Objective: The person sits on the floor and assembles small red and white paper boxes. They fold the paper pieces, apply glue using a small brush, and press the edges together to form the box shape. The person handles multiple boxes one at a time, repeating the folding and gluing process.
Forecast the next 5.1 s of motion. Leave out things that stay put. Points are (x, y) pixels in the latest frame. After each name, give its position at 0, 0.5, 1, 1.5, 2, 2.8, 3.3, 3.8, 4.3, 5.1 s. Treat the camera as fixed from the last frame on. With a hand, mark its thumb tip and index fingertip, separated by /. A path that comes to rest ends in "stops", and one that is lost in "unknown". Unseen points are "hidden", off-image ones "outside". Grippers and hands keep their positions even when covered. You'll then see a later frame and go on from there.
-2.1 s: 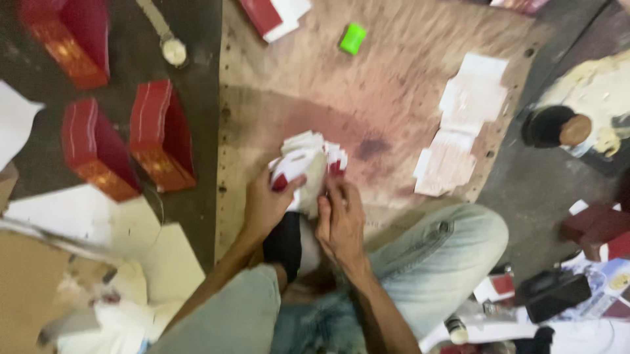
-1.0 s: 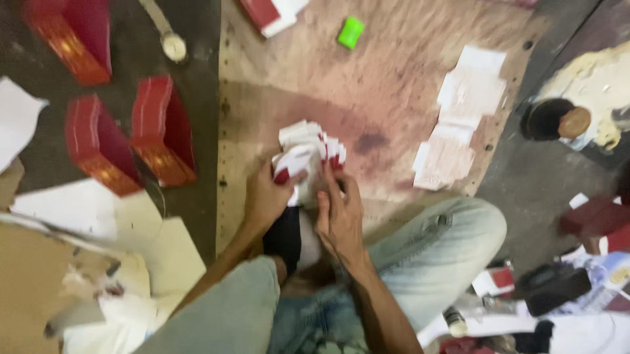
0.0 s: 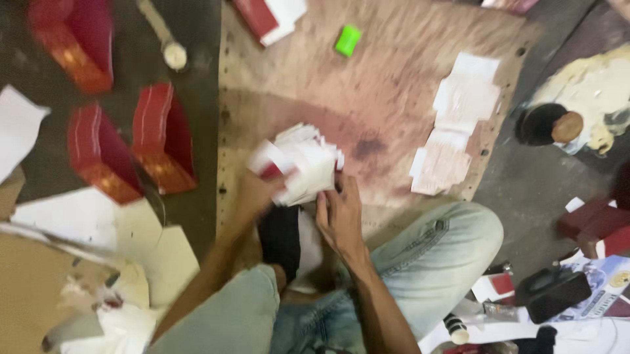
stack of red and white paper box blanks: (301, 165) (293, 158) (299, 162) (298, 162) (307, 169) (311, 167) (301, 155) (308, 165) (329, 164) (317, 176)
left hand: (288, 162)/(272, 146) (282, 156)/(273, 152) (287, 163)/(278, 155) (293, 168)/(291, 154) (310, 185)/(300, 160) (311, 185)/(310, 160) (308, 185)/(301, 154) (300, 198)/(311, 140) (281, 156)/(272, 138) (318, 185)/(318, 171)
right hand: (317, 191)/(317, 172) (320, 184)/(320, 172) (318, 180)/(324, 173) (314, 194)/(316, 173) (326, 184)/(329, 176) (325, 184)/(316, 154) (308, 143)/(321, 116) (315, 189)/(329, 161) (326, 186)/(345, 144) (348, 163)/(348, 144)

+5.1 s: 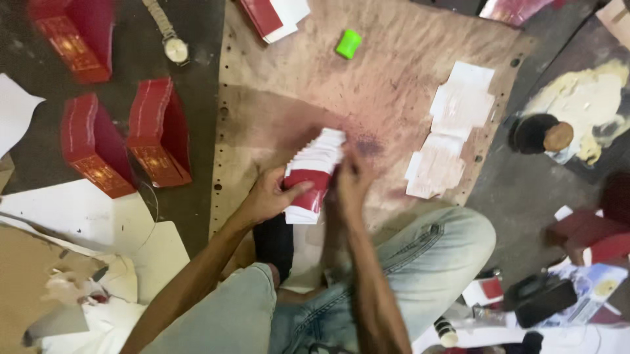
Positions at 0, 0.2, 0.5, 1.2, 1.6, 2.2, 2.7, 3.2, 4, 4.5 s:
stack of red and white paper box blanks: (313, 177) (328, 167) (319, 168) (329, 174) (329, 183) (306, 166) (303, 165) (302, 174) (317, 168) (306, 151)
left hand: (313, 187)/(314, 173) (322, 198)/(313, 145) (322, 196)/(314, 136) (307, 169)/(310, 156) (310, 188)/(315, 159) (305, 188)/(287, 142) (299, 173)/(289, 147) (287, 163)/(288, 159) (311, 172)/(304, 152) (319, 136)/(308, 130)
right hand: (344, 166)/(345, 147) (399, 164)/(376, 124) (373, 175)/(369, 132) (343, 171)/(363, 147) (367, 150)/(356, 127) (324, 184)/(357, 139) (305, 179)/(335, 143) (299, 191)/(324, 159) (322, 169)/(341, 136) (342, 123)/(329, 133)

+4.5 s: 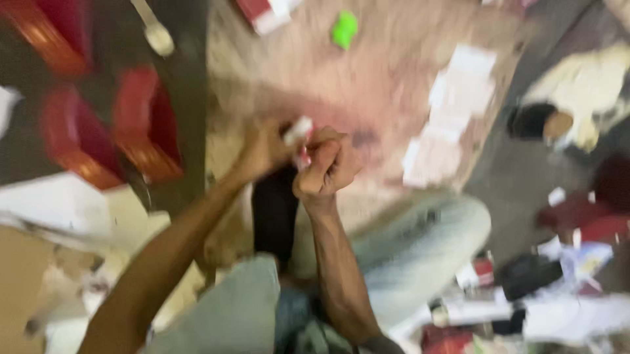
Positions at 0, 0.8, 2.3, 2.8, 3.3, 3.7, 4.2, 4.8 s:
stack of red and white paper box blanks: (301, 141) (312, 159) hidden outside outside outside hidden hidden
stack of red gold-printed box blanks: (51, 33) (51, 33) (51, 33) outside outside (313, 134) (305, 151) (318, 161)
left hand: (314, 125)/(303, 118) (302, 158)/(300, 138) unknown
right hand: (339, 114)/(325, 123) (328, 158)/(333, 142) (353, 134)/(383, 110) (60, 15)/outside unknown

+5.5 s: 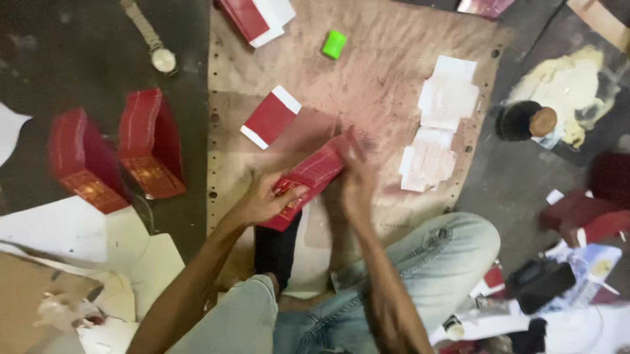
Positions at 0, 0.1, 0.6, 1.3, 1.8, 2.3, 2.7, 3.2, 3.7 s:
stack of red gold-printed box blanks: (310, 180) (323, 172) (305, 162) (305, 170) (300, 174) (302, 175) (303, 186) (299, 193) (321, 144)
left hand: (307, 186)/(313, 163) (301, 186)/(312, 155) (304, 193)/(302, 148) (279, 188)/(298, 170) (299, 188)/(287, 147) (297, 184)/(294, 159) (305, 179)/(310, 160) (307, 179)/(311, 161) (293, 164)/(306, 137)
right hand: (345, 165)/(335, 150) (359, 170)/(373, 154) (278, 175)/(318, 110) (342, 181)/(355, 147) (310, 179)/(343, 138) (314, 182)/(352, 144) (312, 178)/(319, 155) (307, 172)/(314, 149) (338, 142)/(361, 121)

